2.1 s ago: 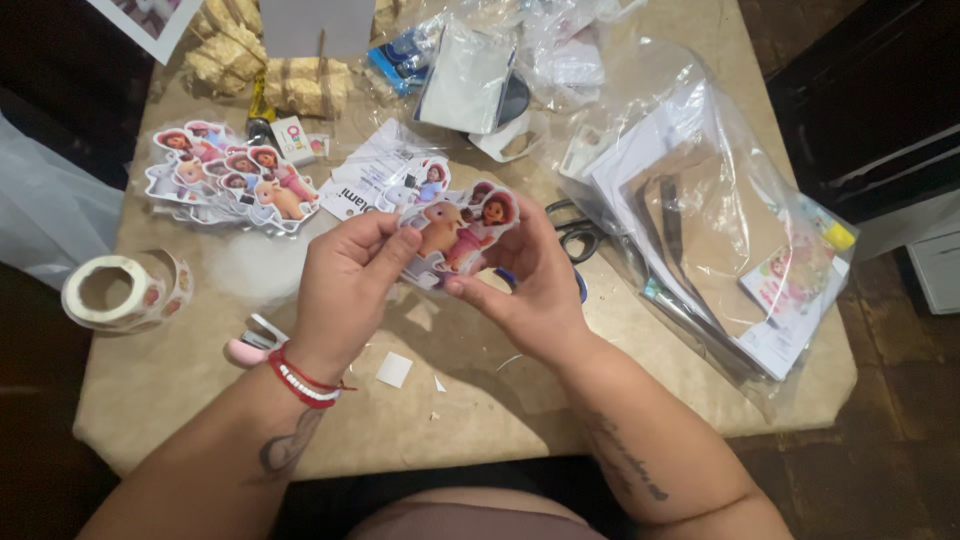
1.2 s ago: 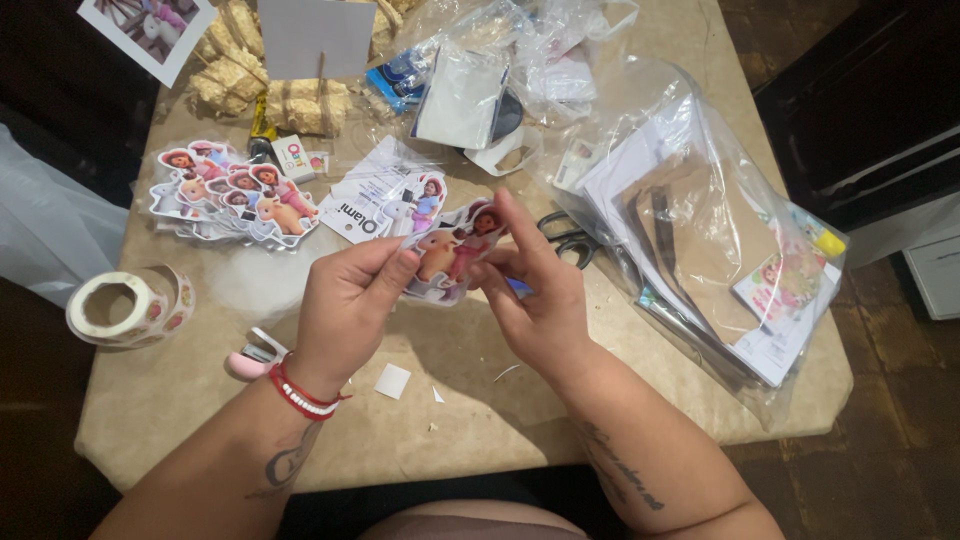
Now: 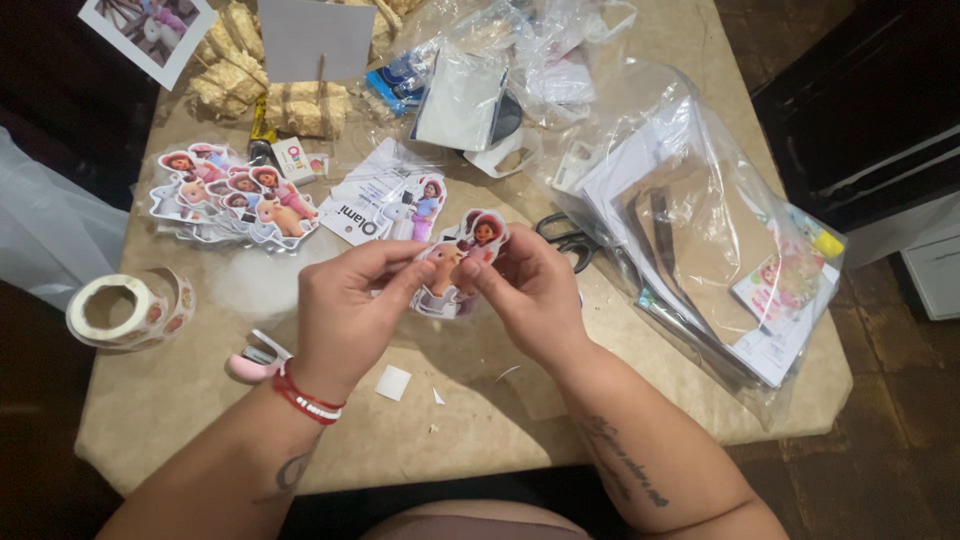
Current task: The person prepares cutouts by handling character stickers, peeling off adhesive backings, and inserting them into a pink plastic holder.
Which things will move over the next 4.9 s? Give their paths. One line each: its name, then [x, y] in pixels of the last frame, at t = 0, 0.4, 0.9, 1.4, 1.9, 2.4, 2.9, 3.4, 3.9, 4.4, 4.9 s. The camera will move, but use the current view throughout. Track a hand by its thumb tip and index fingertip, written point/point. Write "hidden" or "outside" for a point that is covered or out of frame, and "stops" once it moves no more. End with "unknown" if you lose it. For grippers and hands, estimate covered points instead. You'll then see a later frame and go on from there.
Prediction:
girl in pink with pony cutout: [458, 266] [457, 265] [455, 266] [422, 285] [408, 306] [407, 306] [418, 270] [436, 277] [401, 264] [414, 232] [414, 232]
left hand: [426, 264]/[428, 244] [423, 264]/[421, 237] [415, 266]/[414, 252] [407, 260]/[409, 249] [390, 293]/[404, 262] [415, 313]/[398, 293] [422, 285]/[424, 261] [430, 281]/[440, 265] [377, 224]/[381, 207] [343, 193]/[343, 182] [317, 328]/[270, 295]
right hand: [469, 265]/[470, 254] [467, 264]/[470, 252] [464, 268]/[466, 249] [465, 289]/[431, 262] [449, 311]/[439, 287] [441, 319]/[438, 294] [457, 277]/[442, 246] [468, 273]/[468, 232] [478, 271]/[466, 234] [502, 263]/[490, 254] [486, 284]/[486, 255]

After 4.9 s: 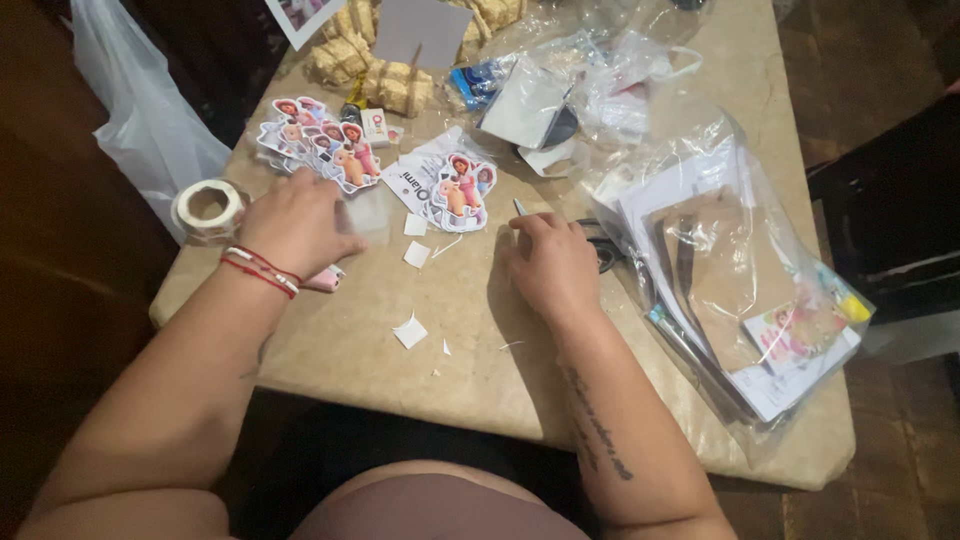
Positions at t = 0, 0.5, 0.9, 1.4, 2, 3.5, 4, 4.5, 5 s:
bunch of small clear plastic sleeves: [365, 219] [356, 216] [359, 214] [368, 207] [449, 256] [469, 264] [444, 248] [438, 259] [454, 269]
left hand: [359, 249]/[330, 212] [338, 242]/[300, 190] [348, 251]/[313, 199] [360, 246]/[346, 215] [427, 266]/[417, 255] [440, 288]/[439, 273] [430, 261]/[431, 246] [445, 274]/[447, 243] [433, 246]/[476, 233]
right hand: [510, 250]/[516, 226] [503, 252]/[512, 226] [500, 256]/[509, 228] [498, 261]/[510, 230] [457, 278]/[453, 234] [472, 272]/[462, 261] [472, 257]/[474, 210] [470, 264]/[462, 224] [487, 251]/[470, 233]

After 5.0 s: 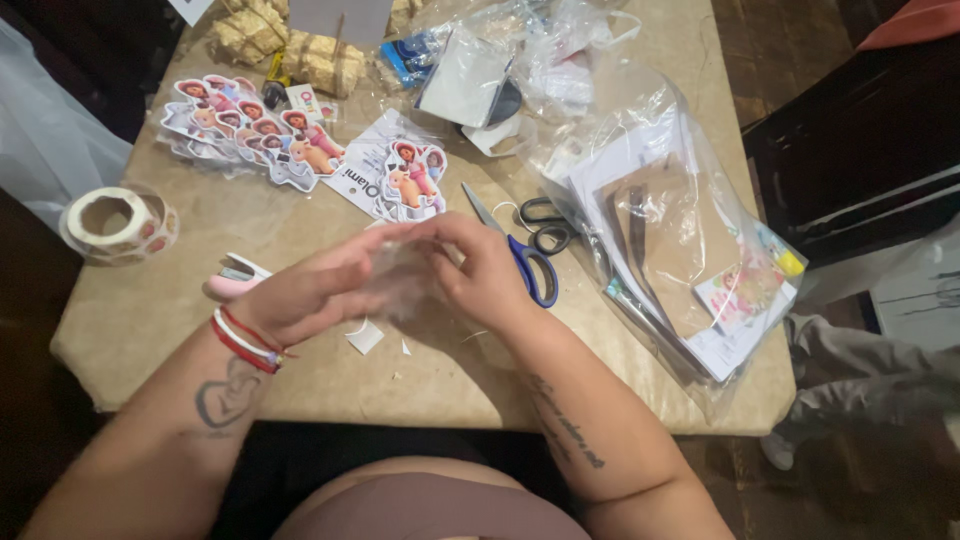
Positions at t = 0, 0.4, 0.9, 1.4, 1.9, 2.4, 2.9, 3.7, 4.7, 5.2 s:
bunch of small clear plastic sleeves: [399, 278] [415, 284] [399, 249] [392, 246] [394, 248] [392, 248] [388, 243] [406, 240] [401, 251] [403, 261]
left hand: [371, 261]/[419, 235] [411, 290]/[456, 241] [403, 247]/[443, 230] [383, 234]/[422, 217] [294, 199]/[271, 158] [231, 217]/[230, 220] [378, 222]/[363, 183] [394, 216]/[428, 221] [402, 245]/[441, 228] [405, 263]/[449, 235]
right hand: [433, 253]/[412, 236] [444, 254]/[410, 202] [414, 251]/[431, 180] [396, 258]/[436, 181] [420, 247]/[409, 246] [421, 246]/[414, 246] [414, 252]/[410, 256] [449, 225]/[424, 236] [396, 322]/[410, 180] [398, 331]/[414, 178]

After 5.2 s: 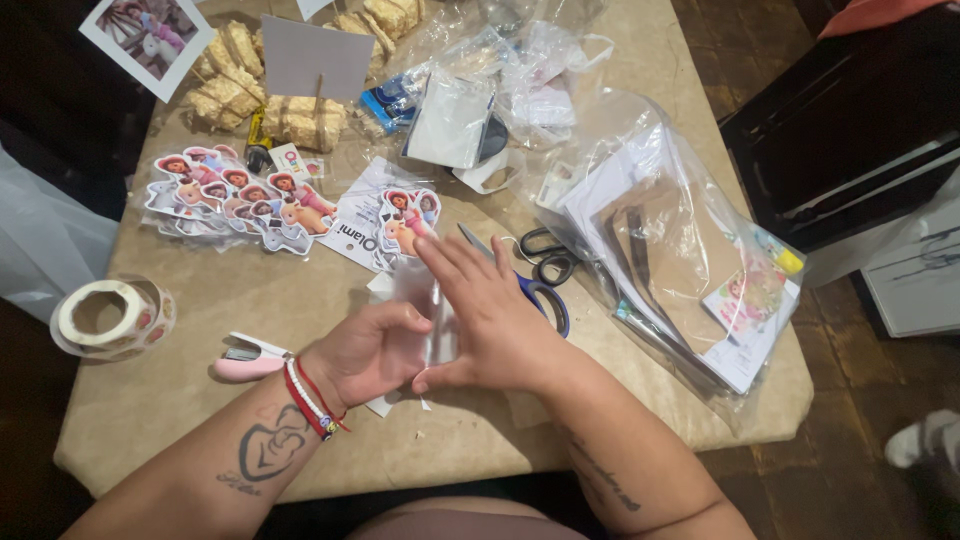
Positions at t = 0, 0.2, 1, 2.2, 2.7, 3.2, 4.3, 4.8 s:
bunch of small clear plastic sleeves: [420, 320] [425, 323] [432, 352] [381, 251] [374, 251] [380, 280] [391, 327] [397, 331]
clear packet of sleeves with blue edge: [451, 120] [451, 120] [451, 120] [442, 123] [433, 125] [464, 354] [460, 371] [458, 373]
left hand: [422, 322]/[460, 284] [424, 321]/[460, 290] [431, 350]/[462, 325] [356, 256]/[380, 242] [352, 254]/[378, 242] [355, 276]/[384, 260] [382, 313]/[406, 312] [403, 324]/[417, 320]
right hand: [424, 391]/[422, 239] [420, 404]/[416, 245] [442, 309]/[441, 297] [454, 101]/[456, 70] [438, 83]/[441, 80] [454, 330]/[445, 321] [455, 333]/[440, 327] [455, 333]/[439, 327]

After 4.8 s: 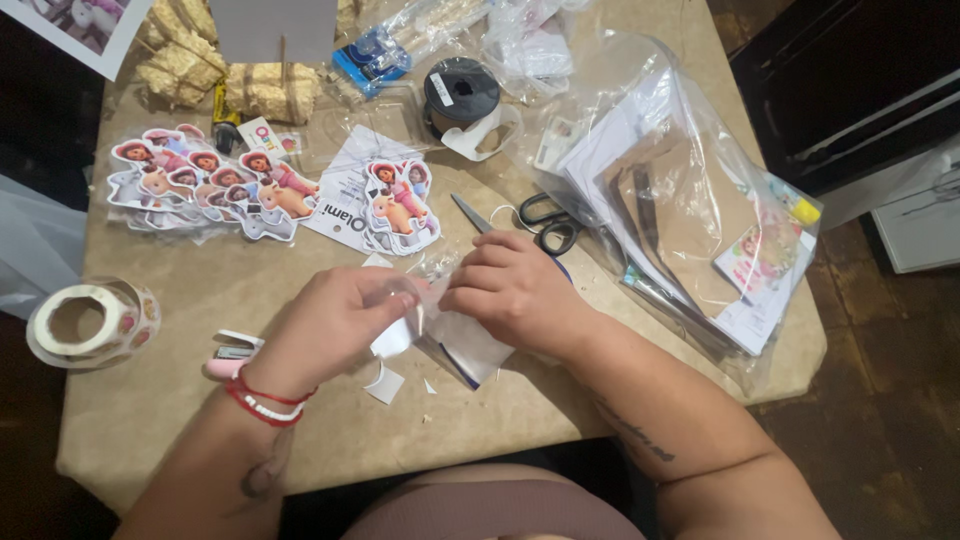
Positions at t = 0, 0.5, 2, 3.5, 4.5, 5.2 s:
bunch of small clear plastic sleeves: [405, 307] [420, 296] [410, 305] [398, 255] [410, 278] [415, 313]
clear packet of sleeves with blue edge: [470, 342] [457, 351] [474, 349] [462, 343] [495, 376] [472, 362]
left hand: [411, 300]/[425, 294] [407, 277]/[412, 264] [403, 291]/[419, 289] [370, 283]/[376, 277] [381, 307]/[387, 295] [387, 324]/[413, 296]
right hand: [466, 305]/[449, 301] [463, 314]/[446, 311] [446, 309]/[448, 263] [460, 324]/[454, 308] [465, 351]/[458, 345] [473, 345]/[447, 341]

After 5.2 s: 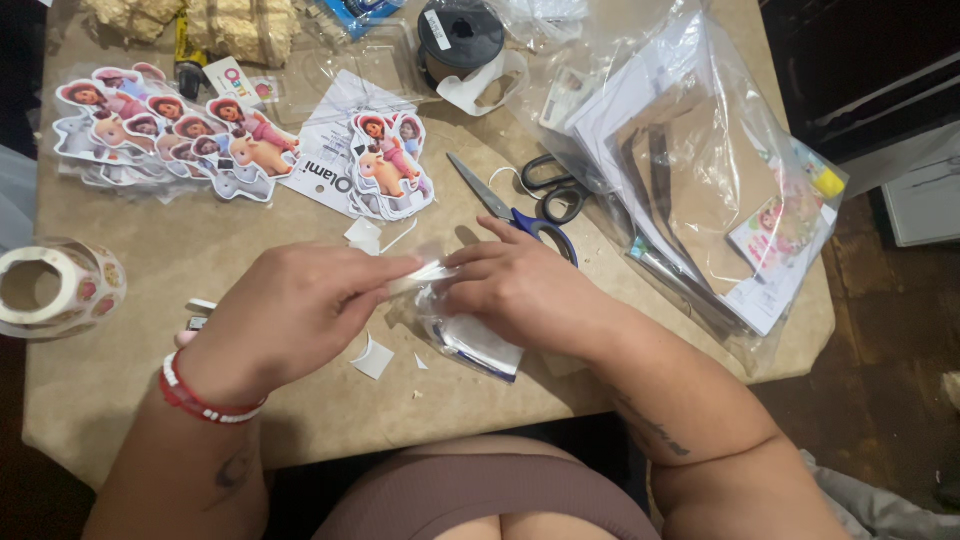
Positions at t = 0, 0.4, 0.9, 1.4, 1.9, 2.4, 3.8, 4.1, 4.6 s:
bunch of small clear plastic sleeves: [415, 279] [425, 288] [426, 313] [437, 298] [436, 299] [421, 279] [412, 249] [423, 252] [433, 244]
clear packet of sleeves with blue edge: [475, 333] [478, 333] [482, 342] [467, 316] [459, 304] [456, 277] [456, 251] [456, 253] [459, 245]
left hand: [386, 291]/[413, 261] [391, 293]/[423, 277] [415, 322]/[431, 322] [425, 311]/[438, 310] [435, 314]/[434, 295] [419, 324]/[429, 262] [398, 271]/[358, 188] [397, 257]/[375, 184] [410, 247]/[400, 236]
right hand: [476, 314]/[449, 309] [476, 306]/[454, 306] [469, 314]/[450, 317] [464, 312]/[442, 308] [455, 327]/[435, 322] [462, 293]/[452, 273] [472, 301]/[451, 178] [471, 302]/[442, 189] [469, 295]/[456, 174]

